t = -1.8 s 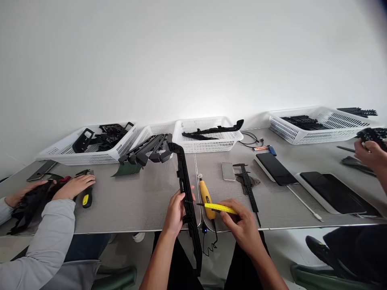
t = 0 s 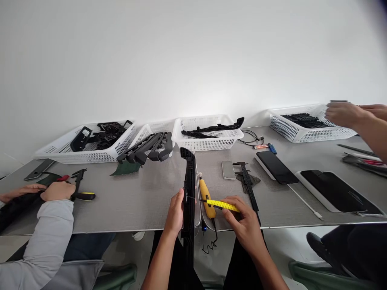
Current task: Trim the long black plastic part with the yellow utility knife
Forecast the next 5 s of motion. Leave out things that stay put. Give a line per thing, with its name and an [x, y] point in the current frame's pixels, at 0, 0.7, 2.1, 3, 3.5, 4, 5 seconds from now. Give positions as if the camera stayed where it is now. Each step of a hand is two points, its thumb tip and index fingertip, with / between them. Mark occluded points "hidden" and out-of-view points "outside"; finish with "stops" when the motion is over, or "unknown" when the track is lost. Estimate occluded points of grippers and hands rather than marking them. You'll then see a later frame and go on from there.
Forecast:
long black plastic part: [189, 211] [191, 215] [189, 218] [189, 227] [188, 228] stops
left hand: [182, 188]/[195, 190] [188, 191]/[195, 204] [181, 189]/[195, 191] [187, 190]/[195, 193] [188, 192]/[191, 186] [190, 192]/[192, 187] [188, 191]/[191, 197]

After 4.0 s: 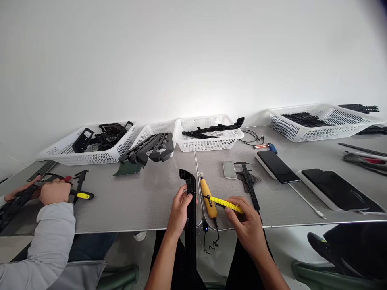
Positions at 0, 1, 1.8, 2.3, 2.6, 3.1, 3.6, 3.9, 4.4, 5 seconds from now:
long black plastic part: [191, 228] [191, 230] [193, 232] [194, 232] [195, 232] [195, 233] [198, 233] stops
left hand: [191, 192]/[194, 187] [190, 190]/[193, 196] [195, 193]/[196, 196] [196, 194]/[196, 195] [194, 192]/[193, 197] [195, 193]/[195, 198] [201, 196]/[199, 199] [201, 197]/[202, 199] [210, 205]/[208, 199] [205, 199]/[205, 194]

